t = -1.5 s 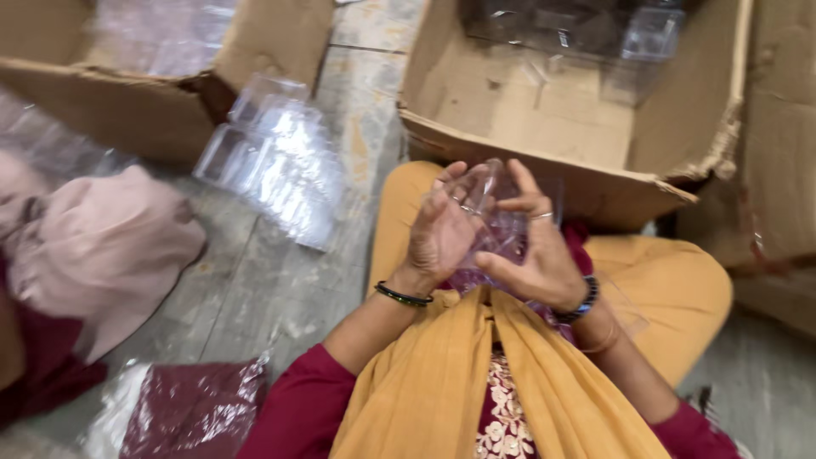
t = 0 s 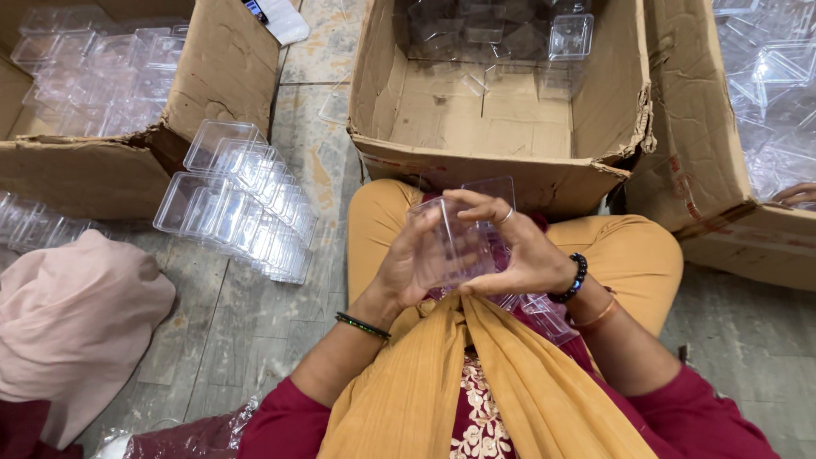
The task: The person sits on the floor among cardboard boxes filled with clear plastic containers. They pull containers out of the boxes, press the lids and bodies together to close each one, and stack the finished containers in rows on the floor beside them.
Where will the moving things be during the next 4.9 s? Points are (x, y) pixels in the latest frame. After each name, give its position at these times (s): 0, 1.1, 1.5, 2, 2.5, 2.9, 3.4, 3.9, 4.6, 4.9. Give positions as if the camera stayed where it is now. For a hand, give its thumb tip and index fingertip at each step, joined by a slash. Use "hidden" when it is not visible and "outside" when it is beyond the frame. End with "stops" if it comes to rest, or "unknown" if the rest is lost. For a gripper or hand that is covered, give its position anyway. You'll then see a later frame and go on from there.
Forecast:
clear plastic container: (451, 241) (445, 226) (321, 307) (281, 304) (270, 310) stops
clear plastic lid: hidden hidden hidden hidden (436, 248) (388, 269) (397, 275) (404, 266) (445, 229) (440, 230)
clear plastic container body: hidden hidden hidden hidden hidden hidden hidden (510, 255) (481, 226) (467, 232)
left hand: (432, 214)/(454, 198) (431, 220)/(433, 189) (313, 314)/(320, 308) (269, 299)/(262, 334) (383, 286)/(354, 246) (339, 236)/(396, 230) (359, 244)/(400, 239) (366, 233)/(408, 230) (428, 233)/(450, 199) (444, 249)/(452, 206)
right hand: (471, 290)/(465, 219) (477, 235)/(467, 210) (473, 260)/(475, 217) (523, 234)/(532, 217) (450, 268)/(441, 267) (547, 229)/(548, 228) (522, 243)/(525, 244) (515, 269)/(520, 256) (487, 226)/(496, 205) (468, 240)/(474, 205)

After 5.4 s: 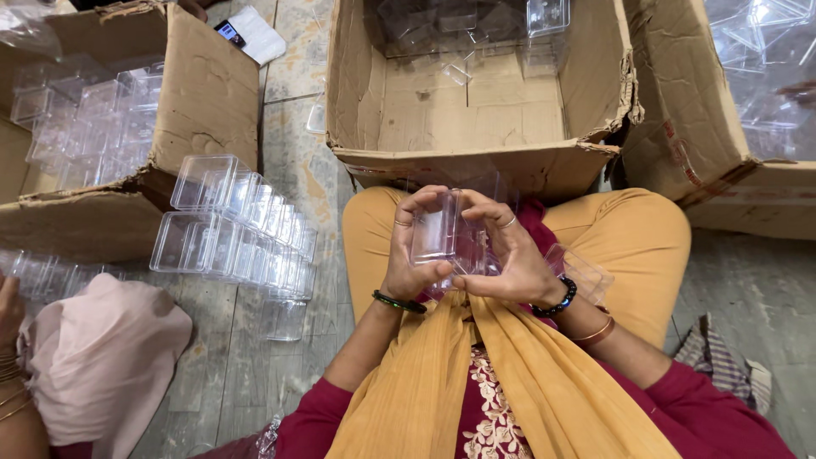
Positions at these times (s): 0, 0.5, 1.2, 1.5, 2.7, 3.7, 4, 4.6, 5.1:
clear plastic lid: (433, 231) (430, 241) (430, 245) (433, 252) (407, 245) (267, 321) (273, 317) stops
clear plastic container body: (472, 237) (470, 245) (446, 249) (451, 253) (417, 247) (272, 324) (277, 320) stops
clear plastic lid: hidden hidden hidden hidden hidden hidden (469, 268) (420, 249) (380, 274)
left hand: (448, 267)/(432, 196) (450, 283)/(431, 203) (421, 232)/(423, 194) (439, 264)/(417, 189) (393, 213)/(398, 204) (260, 311)/(277, 319) (291, 335)/(308, 355) (413, 242)/(412, 207) (347, 262)/(370, 246)
right hand: (459, 283)/(466, 214) (461, 293)/(466, 219) (461, 295)/(448, 224) (468, 293)/(453, 230) (439, 266)/(436, 217) (498, 225)/(499, 188) (472, 256)/(480, 242) (492, 270)/(482, 250) (594, 281)/(582, 261)

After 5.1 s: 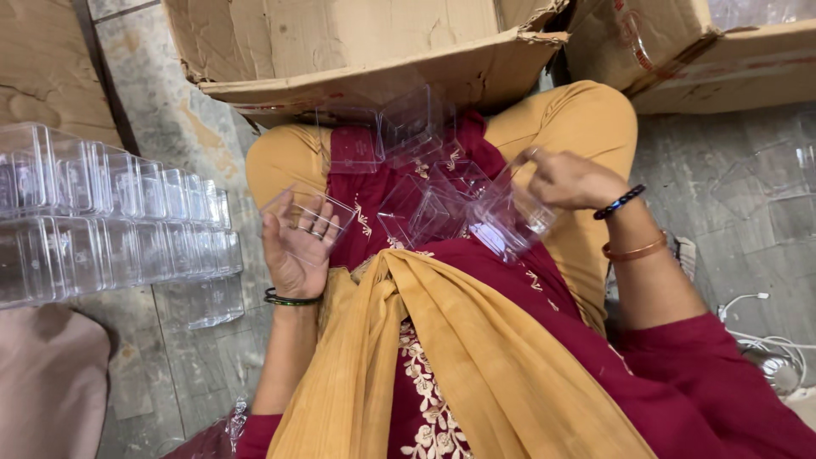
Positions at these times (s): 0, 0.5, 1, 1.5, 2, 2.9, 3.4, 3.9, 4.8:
clear plastic lid: (310, 223) (325, 206) (323, 208) (321, 206) (324, 203) (332, 190) (358, 173) (350, 177) (368, 187)
clear plastic container body: (513, 217) (402, 187) (402, 187) (402, 187) (396, 178) (494, 129) (491, 124) (427, 179) (396, 195)
left hand: (264, 220)/(291, 192) (281, 203)/(307, 176) (289, 207)/(308, 178) (294, 206)/(307, 174) (295, 210)/(309, 173) (317, 177)/(303, 145) (321, 164)/(334, 127) (304, 170)/(330, 127) (388, 250)/(361, 135)
right hand: (538, 185)/(524, 164) (497, 181)/(505, 171) (487, 185)/(500, 146) (448, 232)/(454, 184) (437, 235)/(441, 193) (463, 183)/(484, 115) (475, 178)/(494, 125) (469, 152)/(464, 117) (402, 245)/(404, 119)

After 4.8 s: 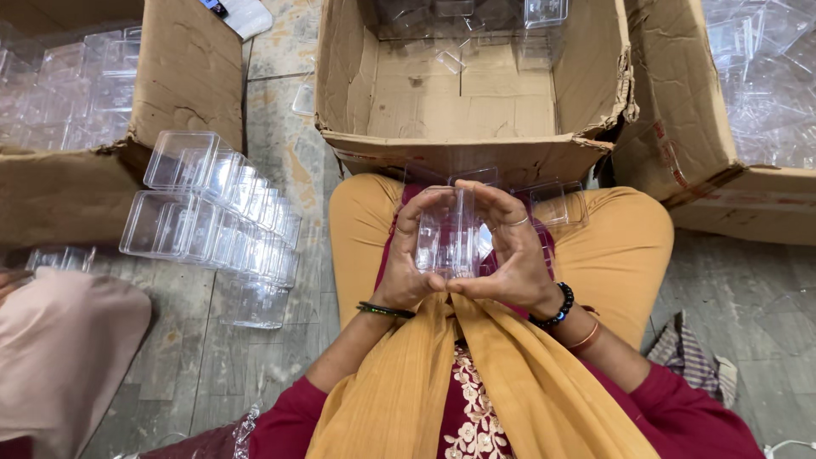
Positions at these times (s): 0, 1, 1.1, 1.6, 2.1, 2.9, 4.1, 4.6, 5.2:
clear plastic lid: (435, 233) (420, 231) (423, 232) (404, 213) (413, 220) (279, 323) (242, 301) stops
clear plastic container body: (469, 233) (457, 235) (459, 234) (417, 223) (417, 232) (283, 327) (251, 303) stops
clear plastic lid: hidden hidden hidden hidden hidden hidden (388, 249) (400, 263) (393, 244)
left hand: (440, 287)/(437, 194) (441, 279)/(417, 193) (450, 282)/(420, 195) (391, 210)/(394, 173) (370, 192)/(429, 206) (245, 329)/(261, 323) (397, 252)/(375, 215) (359, 236)/(407, 230) (356, 219)/(395, 219)
right hand: (450, 289)/(476, 187) (452, 287)/(460, 216) (454, 289)/(465, 217) (454, 256)/(445, 205) (440, 251)/(444, 191) (445, 250)/(441, 208) (414, 261)/(414, 253) (529, 209)/(557, 206) (513, 261)/(530, 232)

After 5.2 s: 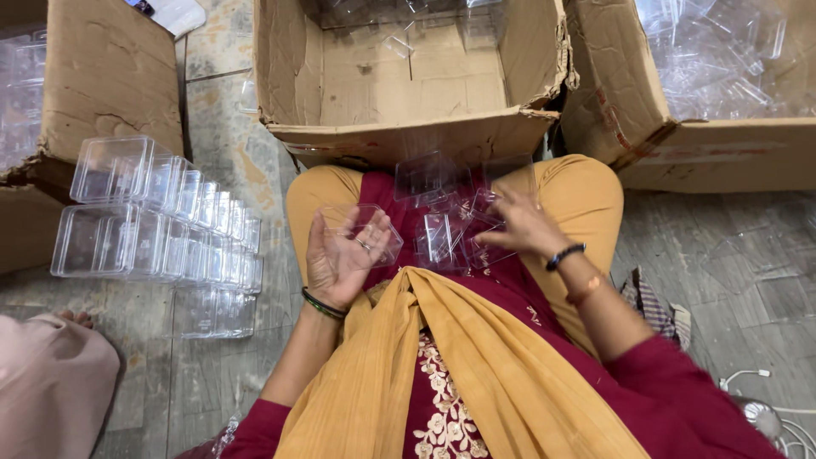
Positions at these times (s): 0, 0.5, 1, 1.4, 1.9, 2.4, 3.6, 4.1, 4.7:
clear plastic lid: (361, 237) (372, 238) (386, 209) (384, 206) (363, 203) (363, 203) (181, 316) stops
clear plastic container body: (497, 198) (460, 191) (425, 210) (424, 217) (383, 211) (378, 211) (195, 317) stops
clear plastic lid: hidden hidden hidden hidden hidden hidden hidden (415, 185) (398, 203)
clear plastic container body: hidden hidden hidden (495, 170) (495, 170) (495, 170) (495, 170) (497, 175) (576, 205)
left hand: (316, 215)/(357, 210) (337, 214)/(368, 199) (381, 216)/(388, 168) (392, 249)/(385, 169) (369, 201)/(360, 162) (341, 211)/(352, 166) (168, 306)/(152, 322) (333, 239)/(315, 218) (390, 196)/(384, 176)
right hand: (480, 240)/(494, 210) (478, 192)/(478, 179) (413, 238)/(426, 174) (416, 257)/(424, 185) (412, 248)/(404, 186) (431, 204)/(418, 183) (502, 158)/(511, 146) (494, 182)/(504, 165) (585, 206)/(595, 192)

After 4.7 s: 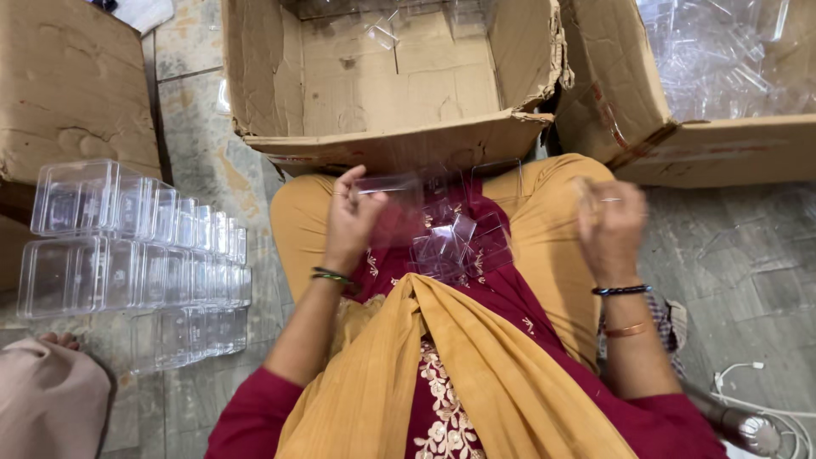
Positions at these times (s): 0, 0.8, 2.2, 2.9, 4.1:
clear plastic lid: (388, 208) (356, 196) (374, 208) (152, 359) (127, 344)
clear plastic container body: (571, 204) (450, 193) (396, 207) (171, 356) (143, 341)
clear plastic container body: hidden hidden (493, 187) hidden (519, 171)
left hand: (379, 200)/(372, 177) (307, 188)/(334, 143) (349, 171)/(386, 169) (146, 373)/(154, 365) (404, 219)/(400, 193)
right hand: (581, 203)/(590, 189) (448, 212)/(460, 151) (400, 246)/(389, 185) (398, 228)/(388, 175) (492, 184)/(501, 179)

